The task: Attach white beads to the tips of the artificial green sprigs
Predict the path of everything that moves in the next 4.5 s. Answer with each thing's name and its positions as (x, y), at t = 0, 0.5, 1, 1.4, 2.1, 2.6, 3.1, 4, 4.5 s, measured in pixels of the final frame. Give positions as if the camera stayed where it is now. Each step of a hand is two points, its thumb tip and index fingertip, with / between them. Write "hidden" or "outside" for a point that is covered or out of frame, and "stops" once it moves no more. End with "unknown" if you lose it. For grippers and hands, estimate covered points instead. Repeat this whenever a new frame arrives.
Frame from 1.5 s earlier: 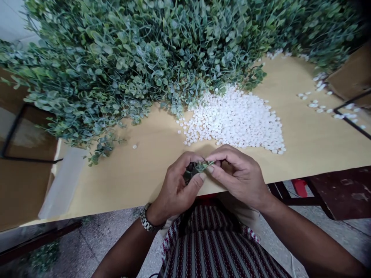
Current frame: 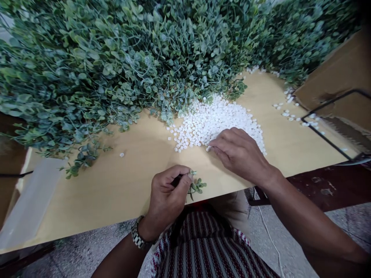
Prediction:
green artificial sprig: (195, 185) (195, 186) (200, 196) (200, 199) (202, 205) (202, 204) (201, 204) (197, 189) (192, 184)
small white bead: (209, 148) (204, 168) (206, 176) (206, 178) (206, 180) (207, 182) (204, 181) (196, 166) (195, 171)
left hand: (191, 174)/(194, 181) (195, 173)/(199, 175) (198, 179)/(206, 186) (197, 181)/(204, 190) (198, 185)/(206, 195) (198, 184)/(206, 195) (197, 184)/(205, 196) (195, 170)/(197, 173) (208, 185)/(200, 180)
right hand: (215, 148)/(211, 150) (206, 166)/(206, 167) (205, 175)/(205, 177) (205, 177)/(205, 179) (205, 179)/(206, 181) (206, 181)/(207, 182) (203, 181)/(205, 182) (210, 182)/(207, 180) (205, 182)/(201, 182)

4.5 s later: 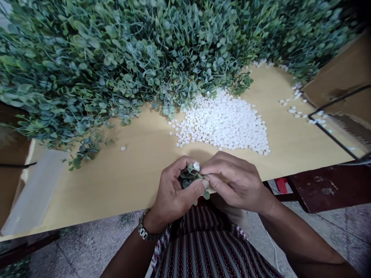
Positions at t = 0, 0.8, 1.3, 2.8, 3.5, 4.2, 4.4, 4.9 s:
green artificial sprig: (194, 178) (190, 178) (195, 183) (200, 189) (201, 187) (200, 185) (195, 175) (202, 178)
small white bead: (197, 166) (187, 161) (193, 167) (205, 178) (204, 176) (204, 172) (193, 162) hidden
small white bead: hidden hidden (212, 170) (214, 181) (213, 179) (211, 176) (203, 162) (202, 160)
left hand: (209, 179)/(201, 174) (195, 168)/(195, 169) (201, 173)/(203, 175) (204, 184)/(211, 191) (206, 181)/(210, 190) (208, 176)/(210, 184) (203, 166)/(203, 170) (196, 172)/(200, 159)
right hand: (207, 177)/(202, 177) (224, 153)/(222, 157) (216, 168)/(216, 171) (212, 178)/(214, 181) (212, 175)/(213, 179) (209, 173)/(209, 173) (220, 172)/(216, 165) (209, 172)/(212, 176)

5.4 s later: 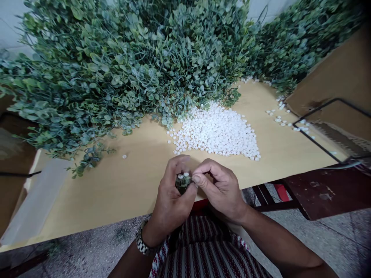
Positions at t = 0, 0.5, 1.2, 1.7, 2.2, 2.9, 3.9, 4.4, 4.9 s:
green artificial sprig: (183, 182) (180, 181) (177, 180) (177, 177) (180, 181) (189, 184) (186, 185) (186, 193) (188, 192)
small white bead: hidden hidden hidden (197, 165) (201, 170) (201, 179) (203, 181) (200, 187) (200, 189)
left hand: (196, 181)/(191, 170) (192, 177)/(188, 177) (187, 176)/(186, 175) (185, 173)/(186, 173) (190, 177)/(192, 176) (202, 183)/(199, 185) (194, 184)/(199, 189) (191, 187)/(197, 197) (192, 187)/(196, 199)
right hand: (195, 177)/(197, 180) (203, 156)/(200, 157) (203, 154)/(202, 158) (204, 165)/(196, 161) (201, 171)/(200, 173) (202, 179)/(201, 178) (203, 181)/(201, 181) (199, 186)/(200, 187) (199, 188)/(200, 190)

